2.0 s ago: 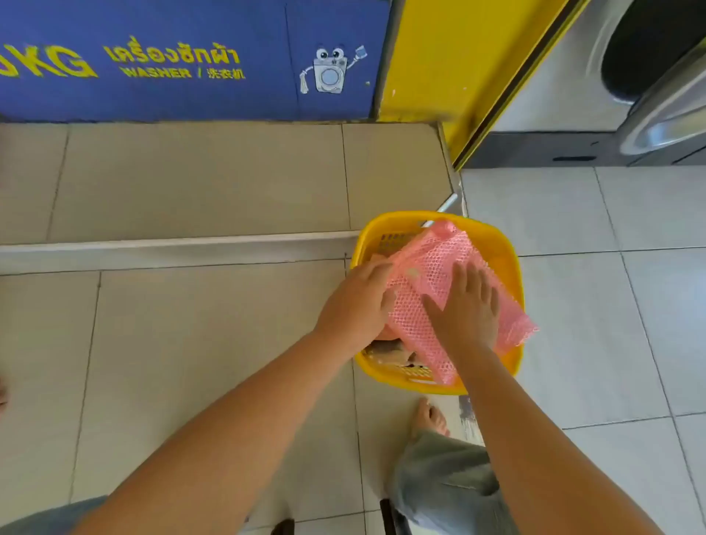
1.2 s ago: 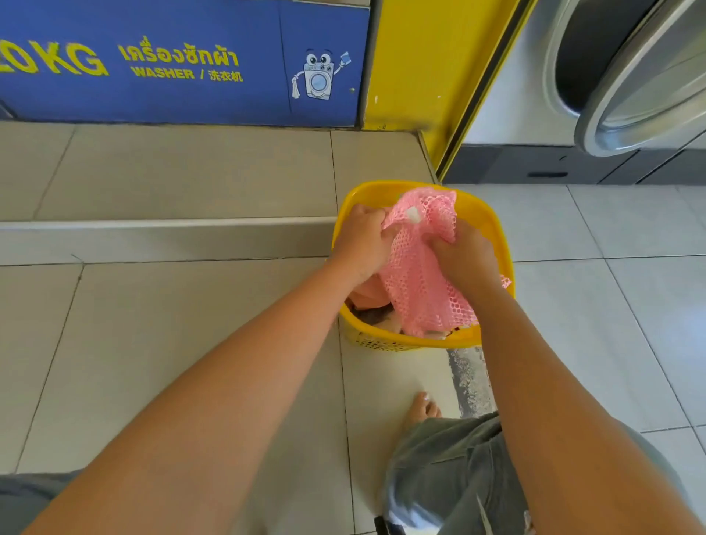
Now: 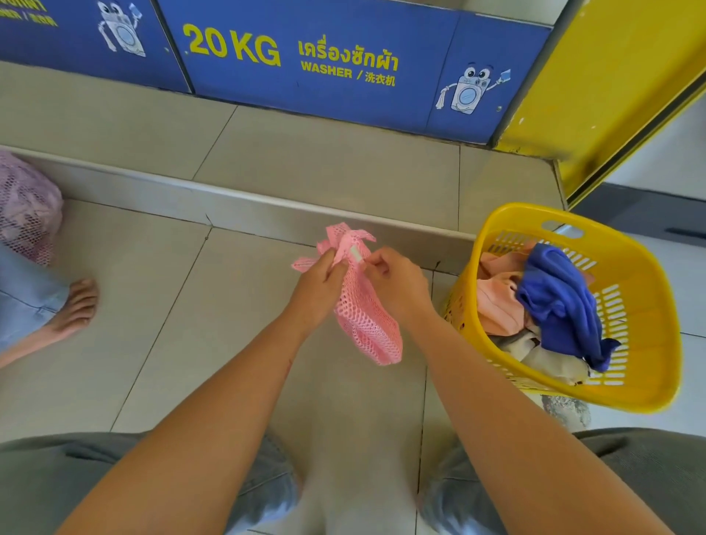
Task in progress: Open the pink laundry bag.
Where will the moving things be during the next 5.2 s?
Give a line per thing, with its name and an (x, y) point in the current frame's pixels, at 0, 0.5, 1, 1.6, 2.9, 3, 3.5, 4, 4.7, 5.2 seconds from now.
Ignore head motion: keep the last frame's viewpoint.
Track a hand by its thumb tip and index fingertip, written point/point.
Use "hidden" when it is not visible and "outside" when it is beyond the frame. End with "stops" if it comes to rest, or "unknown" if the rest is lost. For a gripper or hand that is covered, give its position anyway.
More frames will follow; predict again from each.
pink mesh laundry bag: (357, 296) (345, 291) (317, 296) (324, 258) (322, 296) (327, 299) (325, 341) (329, 331) (330, 325) (335, 290)
left hand: (343, 259)/(355, 260) (335, 258)/(345, 257) (332, 246)/(313, 279) (215, 205)/(228, 217) (289, 266)/(289, 282) (310, 264)/(317, 273) (335, 275)/(347, 279) (302, 254)/(308, 266) (277, 264)/(288, 250) (290, 246)/(280, 216)
right hand: (366, 264)/(361, 267) (353, 267)/(353, 273) (346, 262)/(350, 271) (420, 275)/(413, 274) (400, 239)/(404, 245) (379, 247)/(385, 263) (344, 273)/(336, 285) (385, 270)/(382, 275) (394, 264)/(381, 245) (411, 277)/(404, 247)

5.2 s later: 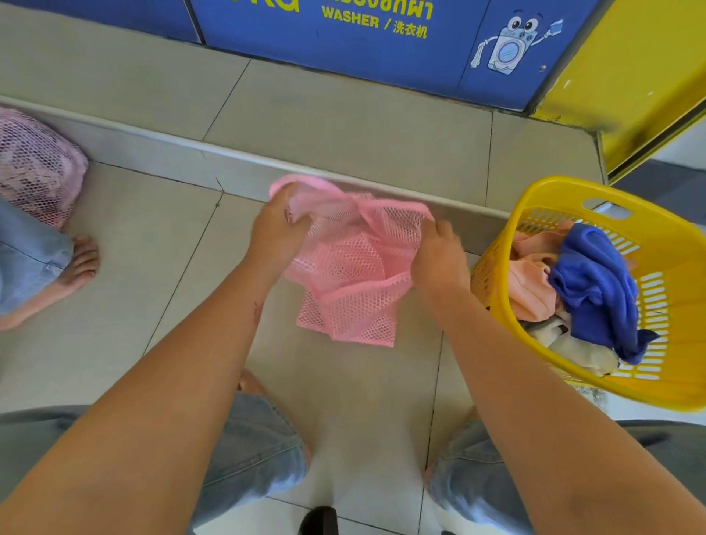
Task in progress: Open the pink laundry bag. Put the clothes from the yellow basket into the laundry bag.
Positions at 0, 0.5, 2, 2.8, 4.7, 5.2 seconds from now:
pink mesh laundry bag: (353, 265) (354, 287) (392, 294) (367, 272) (378, 316) (375, 318)
royal blue garment: (598, 289) (598, 289) (630, 226) (375, 282) (410, 299) (410, 299)
peach garment: (532, 281) (532, 281) (532, 281) (532, 281) (551, 259) (570, 230)
left hand: (307, 216)/(297, 182) (340, 246)/(329, 202) (396, 238)/(382, 194) (356, 180)/(344, 149) (372, 250)/(380, 250) (367, 233)/(371, 233)
right hand: (435, 254)/(428, 221) (397, 259)/(409, 223) (638, 247)/(657, 228) (356, 295)/(351, 272) (539, 268)/(562, 243) (605, 214)/(639, 191)

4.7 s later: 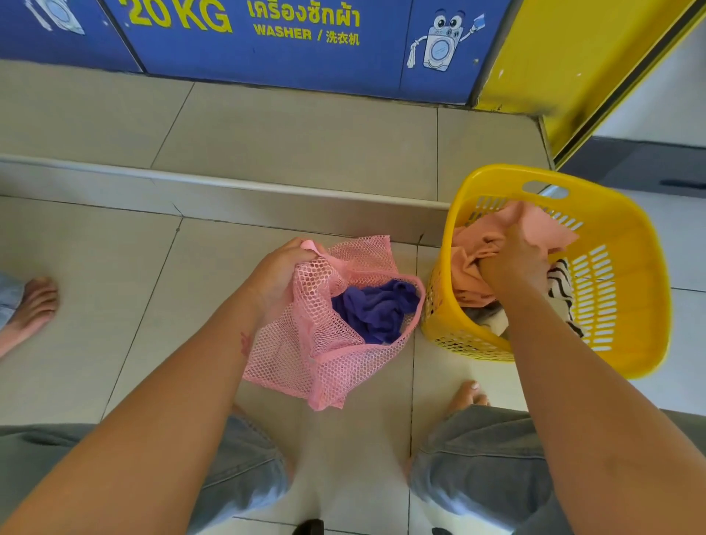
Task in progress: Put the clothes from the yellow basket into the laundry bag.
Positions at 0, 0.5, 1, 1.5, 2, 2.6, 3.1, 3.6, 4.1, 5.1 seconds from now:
pink mesh laundry bag: (331, 322) (329, 324) (327, 333) (309, 299) (297, 293) (300, 295) (307, 267) (321, 283) (318, 287) (321, 274)
peach garment: (496, 245) (497, 217) (378, 183) (370, 296) (330, 302) (326, 303) (315, 325) (349, 283) (310, 276) (306, 257)
left hand: (318, 257)/(325, 257) (309, 242)/(316, 241) (299, 237)/(307, 229) (328, 224)/(342, 212) (253, 223)/(265, 212) (279, 236)/(295, 224) (315, 200)/(330, 187) (300, 231)/(318, 221) (269, 223)/(279, 217) (260, 220)/(278, 205)
right hand: (488, 255)/(507, 228) (528, 196)/(558, 170) (433, 104)/(457, 74) (308, 289)/(312, 287) (326, 297)/(362, 259) (362, 290)/(368, 272) (312, 255)/(321, 262) (340, 240)/(358, 232) (293, 320)/(286, 284) (302, 305)/(287, 293)

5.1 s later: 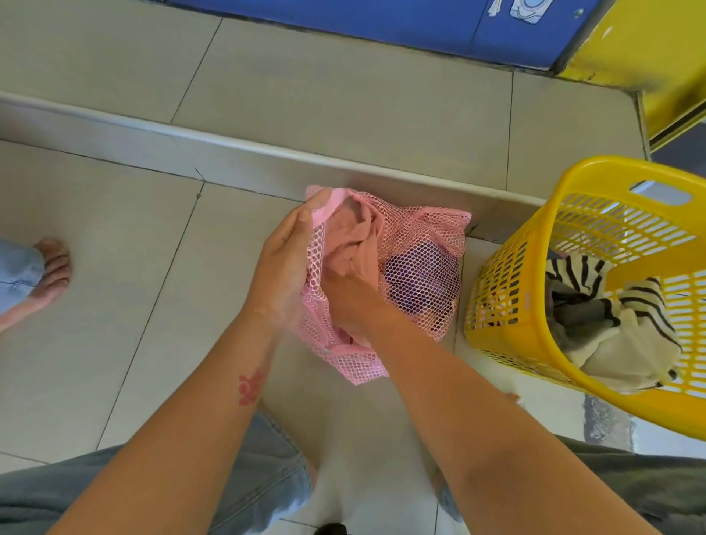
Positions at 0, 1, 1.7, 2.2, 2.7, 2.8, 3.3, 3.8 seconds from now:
pink mesh laundry bag: (381, 281) (380, 286) (408, 312) (433, 309) (434, 312) (432, 313) (423, 313) (400, 319)
peach garment: (355, 252) (400, 279) stops
small dark gray garment: (576, 320) (576, 320) (550, 314) (536, 310) (584, 261) (629, 240) (591, 205) (374, 296)
left hand: (311, 208)/(334, 190) (287, 203)/(305, 185) (336, 224)/(344, 193) (385, 219)/(388, 194) (380, 215)/(382, 192) (373, 217)/(377, 191) (354, 217)/(368, 195) (313, 217)/(326, 189)
right hand: (340, 302)/(322, 284) (439, 224)/(443, 226) (568, 217)/(591, 181) (515, 330)/(535, 269) (573, 259)/(589, 237) (616, 230)/(638, 219) (551, 180)/(605, 161) (408, 240)/(416, 204)

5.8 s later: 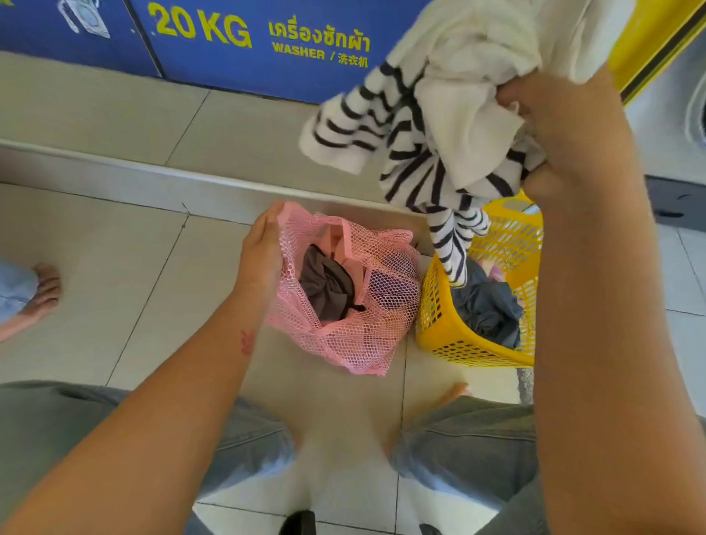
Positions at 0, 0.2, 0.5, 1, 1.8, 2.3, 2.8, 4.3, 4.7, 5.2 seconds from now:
pink mesh laundry bag: hidden (342, 292) (330, 304) (331, 273) (332, 277) (336, 280) (338, 265) (367, 277) (370, 281) (360, 289)
cream garment with black stripes: hidden (385, 139) (349, 202) (354, 290) (334, 291) (319, 288) (311, 275) (323, 290) stops
slate blue garment: (488, 307) (488, 307) (488, 307) (488, 307) (488, 307) (488, 307) (488, 307) (488, 304) (476, 312) (512, 190)

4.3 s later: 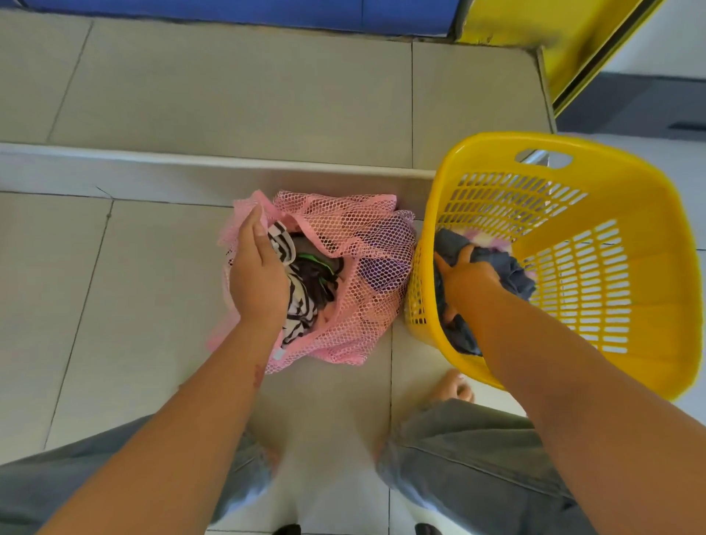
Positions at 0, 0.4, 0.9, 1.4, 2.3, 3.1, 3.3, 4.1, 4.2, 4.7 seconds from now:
pink mesh laundry bag: (325, 278) (329, 283) (313, 301) (274, 309) (286, 276) (285, 277) (277, 277) (293, 292) (295, 290) (304, 274)
slate blue garment: (485, 285) (471, 297) (516, 159) (276, 151) (304, 261) (268, 269) (275, 267) (279, 273) stops
pink and cream striped towel: (491, 243) (491, 243) (491, 243) (491, 243) (491, 243) (491, 243) (491, 243) (491, 243) (491, 243) (476, 249)
left hand: (256, 229)/(256, 208) (237, 227)/(241, 206) (194, 241)/(209, 219) (130, 234)/(150, 209) (205, 242)/(222, 217) (185, 236)/(202, 212) (182, 240)/(200, 213) (210, 246)/(215, 226) (216, 244)/(219, 223) (244, 234)/(241, 216)
right hand: (443, 313)/(433, 246) (456, 259)/(451, 233) (565, 128)/(607, 109) (328, 97)/(355, 82) (246, 300)/(244, 261) (230, 293)/(258, 260) (242, 286)/(266, 249) (440, 212)/(483, 189) (466, 206)/(489, 203) (439, 240)/(488, 242)

